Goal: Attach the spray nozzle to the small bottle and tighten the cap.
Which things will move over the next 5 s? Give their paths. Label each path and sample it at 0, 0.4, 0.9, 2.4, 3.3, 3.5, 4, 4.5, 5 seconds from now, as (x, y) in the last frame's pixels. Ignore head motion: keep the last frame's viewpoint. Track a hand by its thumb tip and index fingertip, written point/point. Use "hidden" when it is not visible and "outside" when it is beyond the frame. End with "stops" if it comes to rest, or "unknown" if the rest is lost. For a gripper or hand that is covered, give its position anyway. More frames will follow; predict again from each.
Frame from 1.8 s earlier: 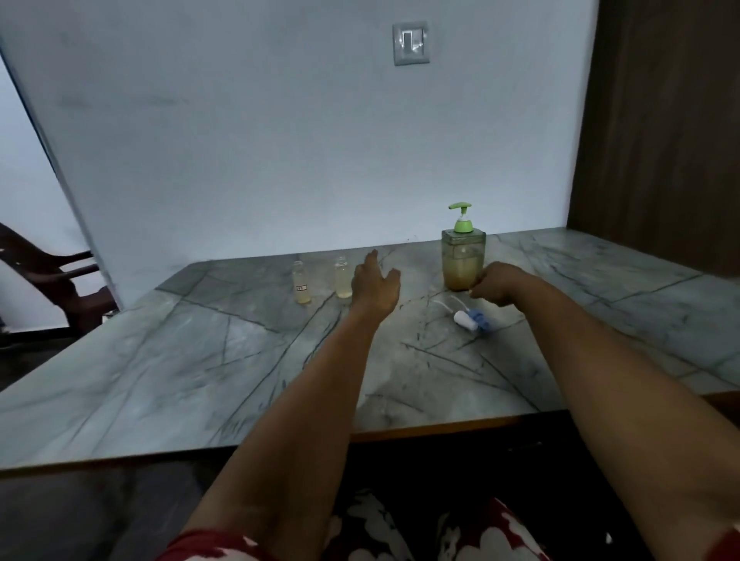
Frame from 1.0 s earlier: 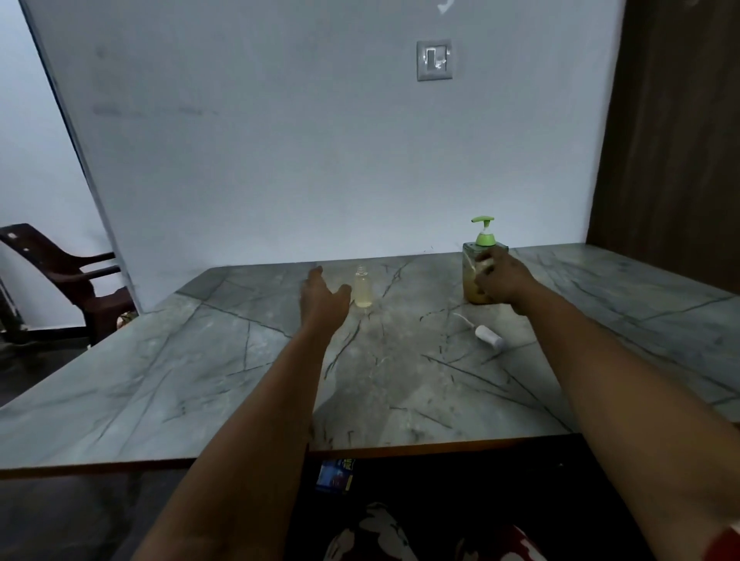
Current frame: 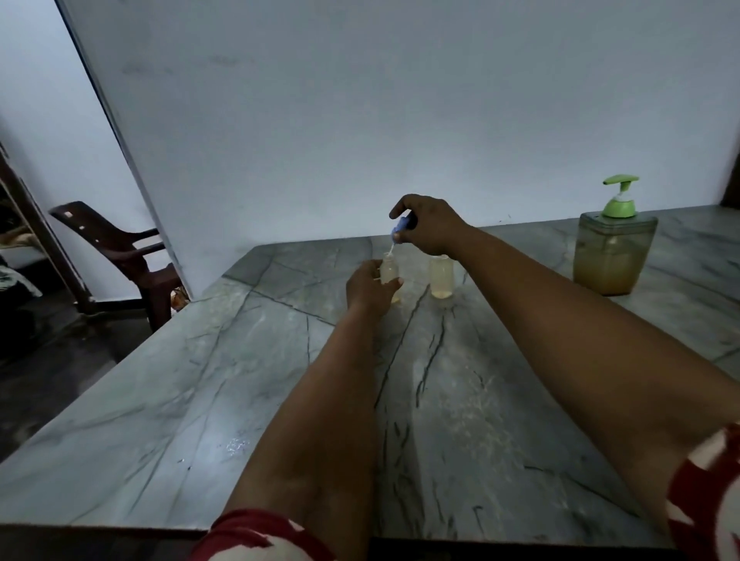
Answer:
blue spray nozzle: (401, 226) (387, 247) (389, 255) hidden (390, 253) stops
white spray nozzle: (640, 346) (640, 346) (640, 346) (640, 346) (640, 346) (639, 341) (512, 201) (462, 201) (456, 197)
left hand: (403, 278)/(381, 264) (401, 280)/(385, 267) (404, 281)/(387, 267) (404, 283)/(388, 273) (475, 261)/(442, 240) (469, 275)/(430, 250) (459, 256)/(423, 237) (452, 263)/(440, 256) (452, 263)/(438, 254)
right hand: (397, 238)/(395, 219) (385, 254)/(380, 244) (378, 253)/(388, 244) (386, 261)/(387, 253) (625, 344)/(643, 323) (620, 337)/(620, 318) (485, 214)/(495, 201) (445, 215)/(455, 197) (446, 209)/(457, 192)

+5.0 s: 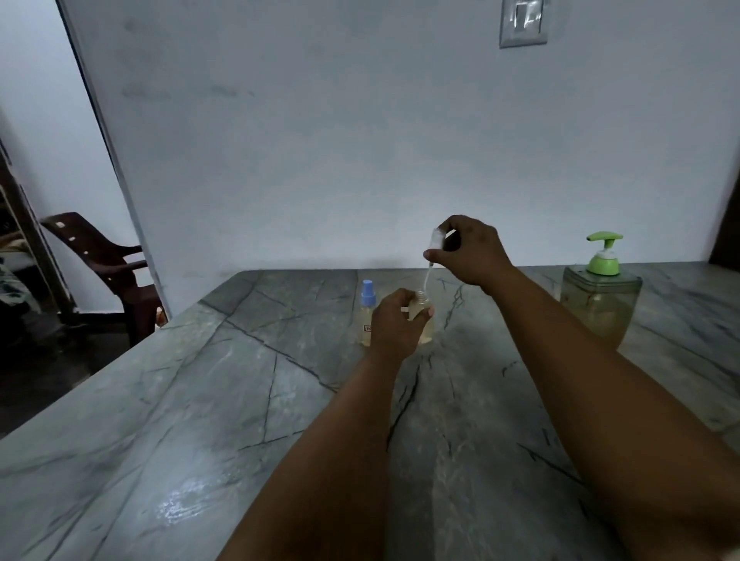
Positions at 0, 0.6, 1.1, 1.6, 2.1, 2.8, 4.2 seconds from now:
white spray nozzle: (437, 242) (440, 233) (421, 280) stops
right hand: (426, 253)/(439, 237) (426, 242)/(440, 228) (418, 292)/(411, 270) (408, 294)/(419, 262) (411, 293)/(414, 268) (419, 298)/(420, 270) (412, 296)/(427, 288)

